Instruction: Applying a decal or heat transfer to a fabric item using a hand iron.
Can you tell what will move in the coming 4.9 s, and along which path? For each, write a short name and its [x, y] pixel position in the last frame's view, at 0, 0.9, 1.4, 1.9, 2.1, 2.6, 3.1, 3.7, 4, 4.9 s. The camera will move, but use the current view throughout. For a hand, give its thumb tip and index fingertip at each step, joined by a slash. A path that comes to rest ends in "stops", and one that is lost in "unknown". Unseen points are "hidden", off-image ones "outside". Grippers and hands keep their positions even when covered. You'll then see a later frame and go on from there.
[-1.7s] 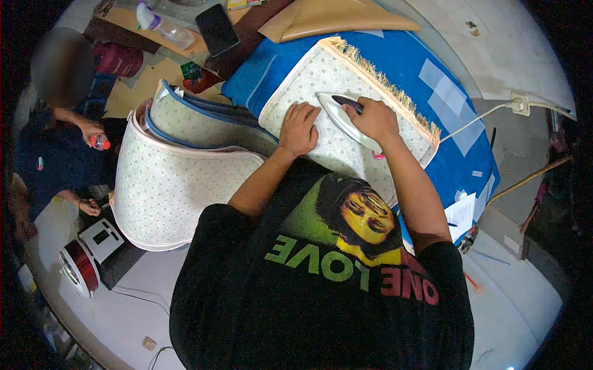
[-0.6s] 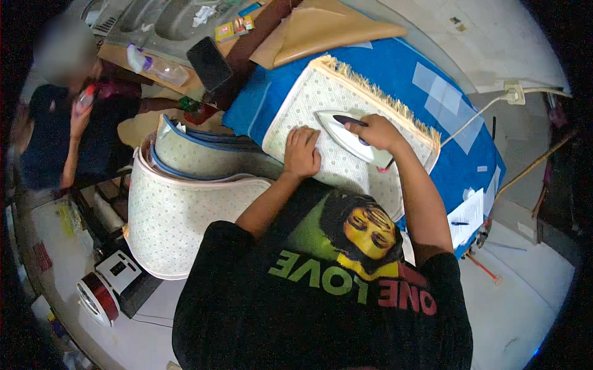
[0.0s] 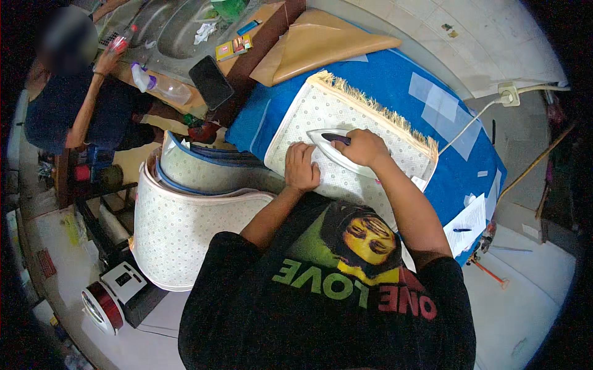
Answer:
white clothes iron with dark handle: [345, 148] [353, 154] [353, 154] [353, 154] [353, 154] [351, 149] [362, 163] [375, 165] stops
left hand: [315, 166]/[312, 146] [285, 99]/[276, 81] unknown
right hand: [334, 146]/[351, 145] [348, 139]/[362, 119] [507, 150]/[557, 105] [517, 172]/[564, 114] [373, 138]/[383, 98] [349, 152]/[350, 136] [360, 164]/[362, 150] [375, 165]/[379, 151] [374, 163]/[380, 149] [377, 158]/[384, 155]

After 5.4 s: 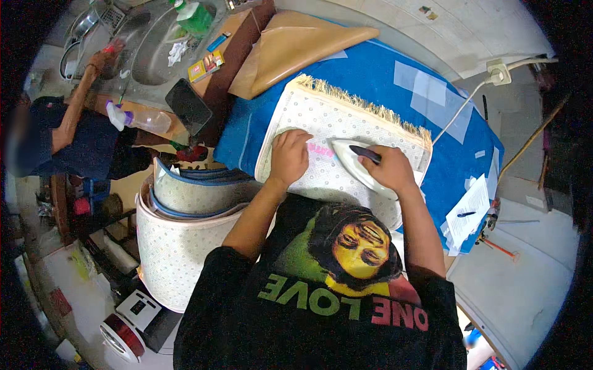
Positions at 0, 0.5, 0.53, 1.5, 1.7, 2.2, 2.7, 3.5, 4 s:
white clothes iron with dark handle: [364, 163] [341, 153] [341, 152] [361, 165] [350, 160] [387, 172] [357, 163] [379, 165] [471, 170]
left hand: [305, 147]/[310, 135] [289, 148]/[293, 134] [290, 149]/[293, 134] [282, 145]/[275, 123] [281, 146]/[275, 125] [313, 151]/[315, 128] [275, 145]/[278, 128] [282, 144]/[277, 126] [277, 140]/[273, 125]
right hand: [360, 160]/[365, 153] [327, 157]/[332, 149] [326, 156]/[332, 150] [336, 165]/[344, 160] [317, 154]/[326, 151] [377, 163]/[383, 162] [337, 159]/[344, 154] [368, 159]/[373, 152] [474, 173]/[470, 173]

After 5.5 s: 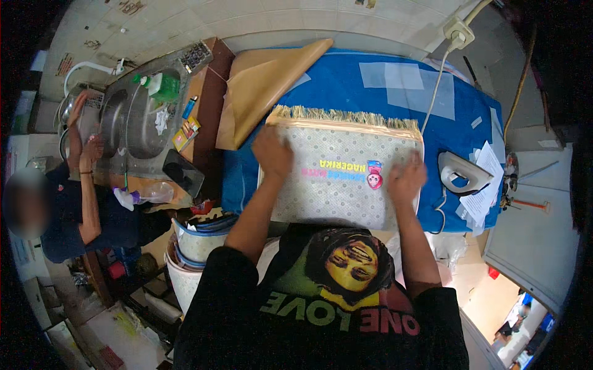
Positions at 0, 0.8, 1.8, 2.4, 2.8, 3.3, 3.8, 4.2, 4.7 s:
left hand: [288, 142]/[277, 128] [281, 171]/[281, 157] [280, 171]/[280, 157] [295, 174]/[292, 159] [311, 181]/[304, 160] [279, 161]/[280, 149] stops
right hand: [396, 163]/[409, 151] [313, 193]/[307, 169] [357, 179]/[370, 157] [388, 188]/[391, 178] [379, 182]/[380, 168] [374, 171]/[379, 155] [300, 186]/[304, 178] [302, 182]/[308, 179] [305, 175]/[312, 176]

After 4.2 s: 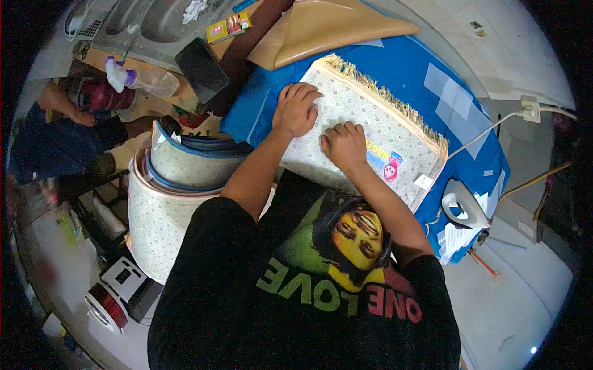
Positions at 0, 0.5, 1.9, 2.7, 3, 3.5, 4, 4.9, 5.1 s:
clear transfer film: [374, 157] [374, 157] [374, 157] [374, 157] [374, 157] [378, 158] [363, 150] [364, 148] [378, 155]
left hand: [314, 107]/[320, 96] [314, 108]/[320, 96] [340, 138]/[347, 115] [298, 114]/[303, 96] stops
right hand: [324, 138]/[331, 138] [331, 133]/[336, 137] [395, 162]/[398, 156] [347, 150]/[350, 146] [317, 138]/[327, 136] [331, 133]/[334, 136] [346, 135]/[344, 138] [366, 147]/[365, 141] [344, 148]/[347, 129]

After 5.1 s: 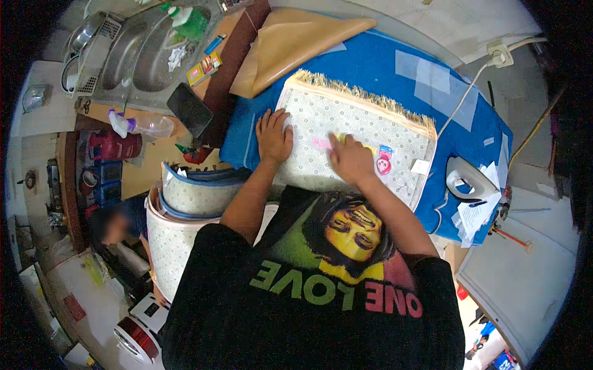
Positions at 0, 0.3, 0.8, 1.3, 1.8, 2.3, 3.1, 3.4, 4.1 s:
left hand: [289, 129]/[287, 114] [288, 129]/[287, 114] [291, 127]/[288, 114] [361, 162]/[369, 140] [373, 166]/[384, 146] [356, 160]/[363, 139] unknown
right hand: [333, 153]/[333, 134] [331, 151]/[332, 133] [385, 146]/[390, 135] [391, 153]/[394, 147] [392, 154]/[392, 150] [384, 167]/[383, 164] [375, 185]/[374, 181] [370, 188]/[368, 185] [367, 183]/[362, 173]

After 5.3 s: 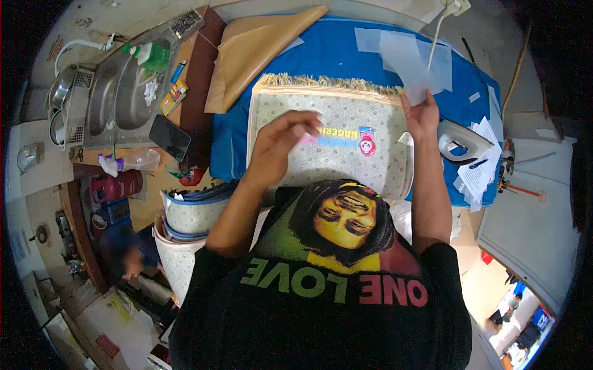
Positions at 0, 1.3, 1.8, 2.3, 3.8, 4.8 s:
white clothes iron with dark handle: [462, 142] [462, 142] [462, 142] [462, 142] hidden [385, 156]
clear transfer film: [408, 67] [392, 43] [392, 43] [392, 43] hidden hidden
brown pressing sheet: [252, 54] [272, 50] [325, 110] [332, 108] hidden [68, 101]
left hand: [300, 134]/[313, 125] [289, 78]/[294, 75] [334, 165]/[334, 156] [305, 141]/[297, 117] [66, 298]/[52, 294] [44, 242]/[32, 231]
right hand: [424, 93]/[418, 87] [359, 77]/[364, 70] [384, 139]/[382, 139] [410, 150]/[430, 157] [365, 138]/[380, 132] [370, 151]/[389, 151]

